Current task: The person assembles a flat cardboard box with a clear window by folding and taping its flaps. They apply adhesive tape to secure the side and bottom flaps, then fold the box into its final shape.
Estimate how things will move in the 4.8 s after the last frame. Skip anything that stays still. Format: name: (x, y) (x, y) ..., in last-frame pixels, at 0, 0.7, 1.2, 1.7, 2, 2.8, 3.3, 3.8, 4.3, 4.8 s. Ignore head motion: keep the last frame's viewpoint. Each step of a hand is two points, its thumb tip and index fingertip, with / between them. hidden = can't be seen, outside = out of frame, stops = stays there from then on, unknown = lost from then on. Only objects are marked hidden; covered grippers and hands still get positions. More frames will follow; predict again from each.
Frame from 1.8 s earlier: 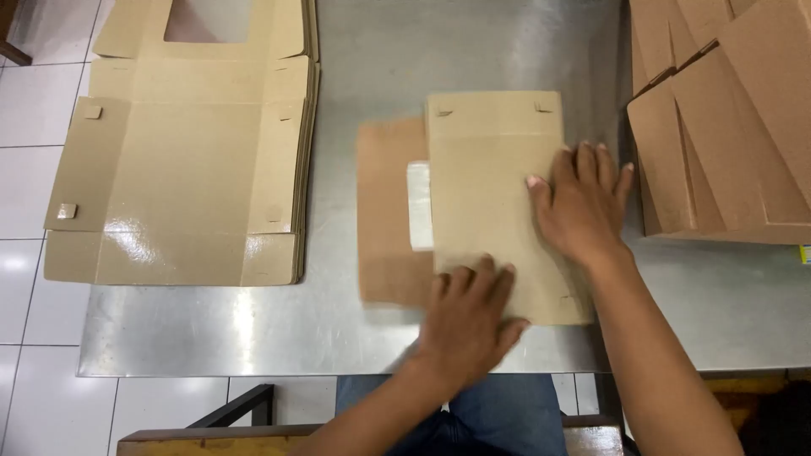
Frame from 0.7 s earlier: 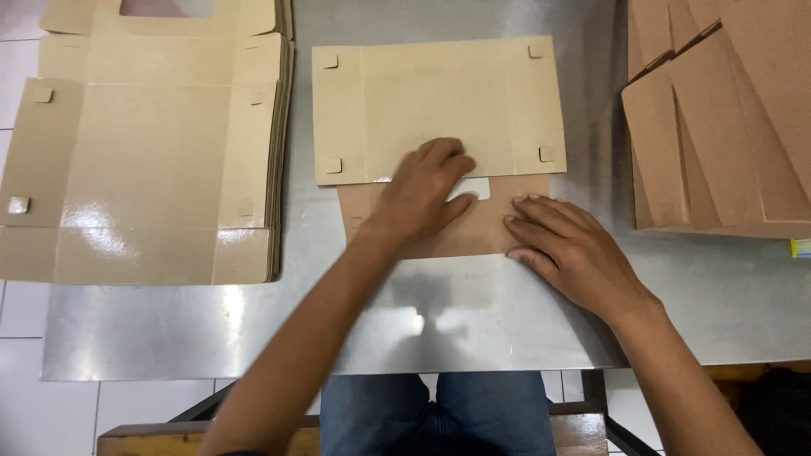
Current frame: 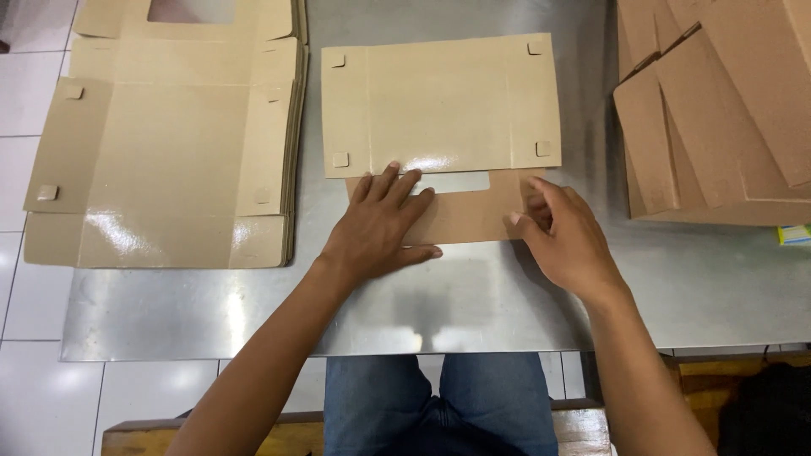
left hand: (438, 252)/(435, 194) (439, 250)/(423, 198) (440, 246)/(431, 196) (443, 238)/(433, 198) (424, 222)/(415, 205) (408, 207)/(399, 168) (404, 198)/(406, 172) (396, 195)/(405, 177) (394, 194)/(397, 167) (396, 194)/(400, 166)
right hand: (515, 219)/(531, 182) (595, 190)/(569, 173) (565, 212)/(566, 179) (466, 234)/(459, 224) (480, 215)/(483, 218) (493, 200)/(519, 178) (470, 235)/(460, 216) (398, 253)/(379, 229) (402, 250)/(388, 226) (466, 246)/(454, 220)

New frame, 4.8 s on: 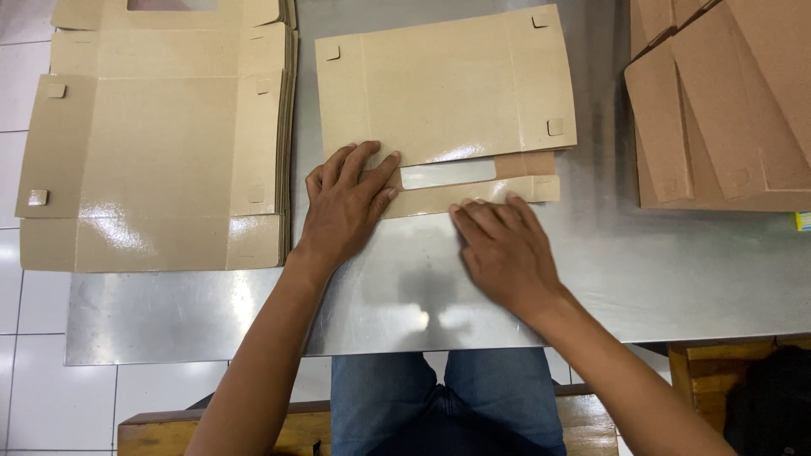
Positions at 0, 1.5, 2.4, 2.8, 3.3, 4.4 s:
flat cardboard box blank with clear window: (446, 115) (445, 115) (446, 116) (446, 116) (445, 118) (453, 84)
left hand: (394, 188)/(399, 158) (395, 189)/(399, 162) (395, 189)/(398, 163) (394, 189)/(398, 163) (394, 189)/(386, 111) outside
right hand: (468, 240)/(455, 213) (484, 237)/(468, 210) (407, 249)/(390, 222) (497, 224)/(489, 208) (485, 222)/(496, 176) (501, 270)/(506, 234)

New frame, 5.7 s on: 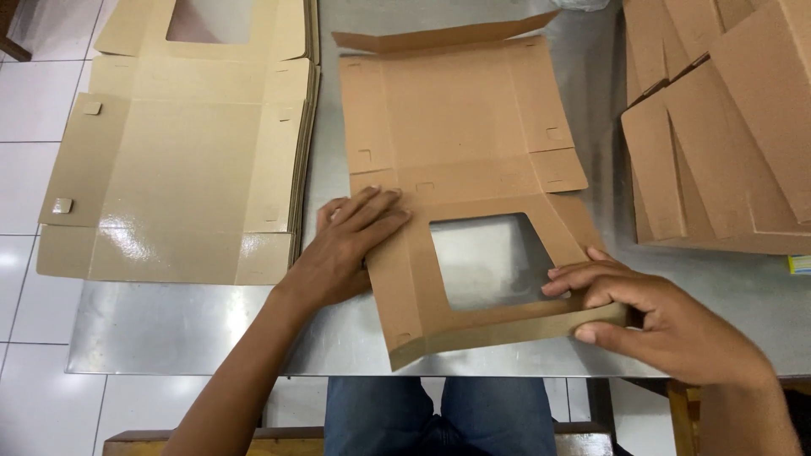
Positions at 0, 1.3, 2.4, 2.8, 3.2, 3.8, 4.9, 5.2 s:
flat cardboard box blank with clear window: (463, 187) (464, 136) (442, 138) stops
left hand: (387, 263)/(406, 217) (386, 202)/(369, 211) (460, 205)/(405, 159) (462, 205)/(405, 158) (462, 205)/(411, 159) (455, 208)/(411, 156) (398, 188)/(398, 160) (399, 187)/(400, 162)
right hand: (579, 333)/(587, 336) (530, 185)/(545, 183) (450, 109)/(457, 63) (427, 95)/(453, 107) (425, 112)/(446, 89) (505, 168)/(508, 152) (431, 260)/(413, 237) (404, 266)/(393, 248)

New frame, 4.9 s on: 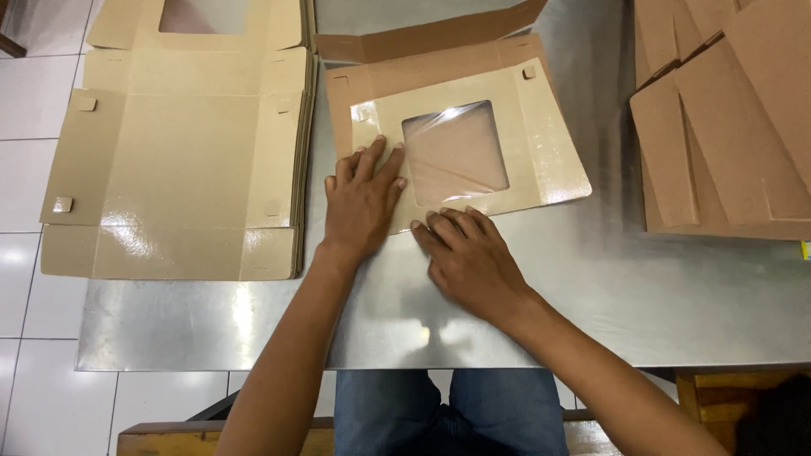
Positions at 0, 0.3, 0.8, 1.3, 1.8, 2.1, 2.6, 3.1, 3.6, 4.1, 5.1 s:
flat cardboard box blank with clear window: (450, 127) (449, 124) (448, 123) (447, 125) (445, 121) (445, 123) (446, 123) (447, 121) (447, 121) (476, 134) (446, 143)
left hand: (402, 180)/(401, 151) (402, 179)/(403, 153) (401, 178)/(403, 152) (400, 179)/(402, 152) (402, 178)/(402, 152) (401, 178)/(404, 152) (402, 180)/(404, 154) (404, 179)/(404, 152) (403, 179)/(405, 153) (464, 222)/(451, 185) (348, 204)/(347, 161)
right hand: (436, 252)/(418, 230) (409, 260)/(397, 241) (490, 241)/(478, 218) (519, 228)/(510, 205) (425, 259)/(411, 232) (475, 247)/(462, 220) (544, 224)/(531, 202) (419, 266)/(400, 236) (500, 235)/(490, 211) (522, 198)/(557, 160) (486, 238)/(490, 168)

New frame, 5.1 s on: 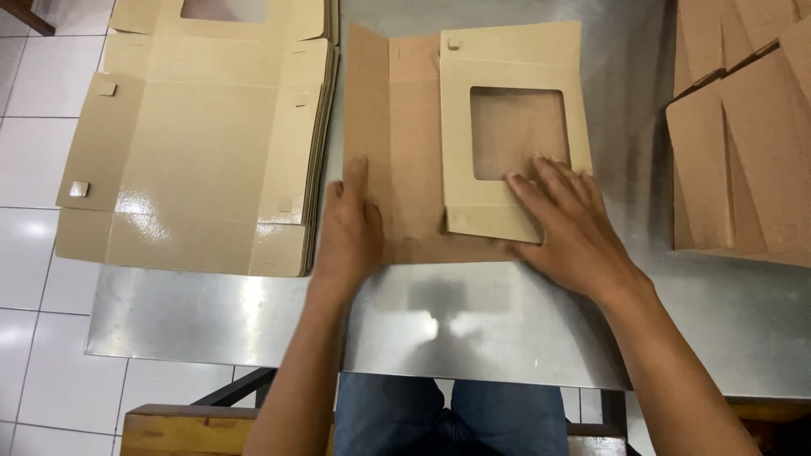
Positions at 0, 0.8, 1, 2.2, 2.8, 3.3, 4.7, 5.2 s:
flat cardboard box blank with clear window: (466, 146) (523, 101) (516, 94) (477, 94) stops
left hand: (361, 203)/(363, 159) (417, 275)/(382, 220) (414, 265)/(378, 210) (398, 244)/(398, 227) (376, 225)/(377, 202) (374, 228)/(378, 209) stops
right hand: (503, 246)/(511, 174) (688, 20)/(673, 34) (665, 37)/(670, 44) (436, 254)/(421, 228) (407, 215)/(417, 214) (410, 241)/(407, 241) (437, 230)/(431, 219) (401, 262)/(387, 251)

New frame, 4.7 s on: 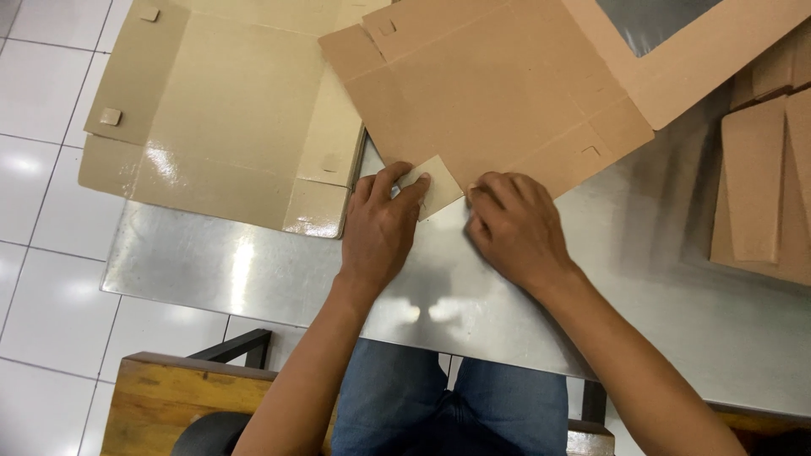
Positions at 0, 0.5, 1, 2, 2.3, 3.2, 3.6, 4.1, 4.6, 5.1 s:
left hand: (414, 200)/(424, 183) (415, 199)/(423, 183) (412, 201)/(424, 182) (504, 242)/(471, 189) (501, 243)/(473, 191) (465, 172)/(472, 118) (459, 181)/(477, 164) stops
right hand: (478, 209)/(473, 198) (439, 237)/(426, 225) (513, 205)/(500, 190) (608, 149)/(613, 128) (613, 138)/(610, 143) (561, 108)/(583, 92) (555, 145)/(554, 140) (495, 205)/(490, 203) (479, 215)/(466, 209) (508, 193)/(501, 184)

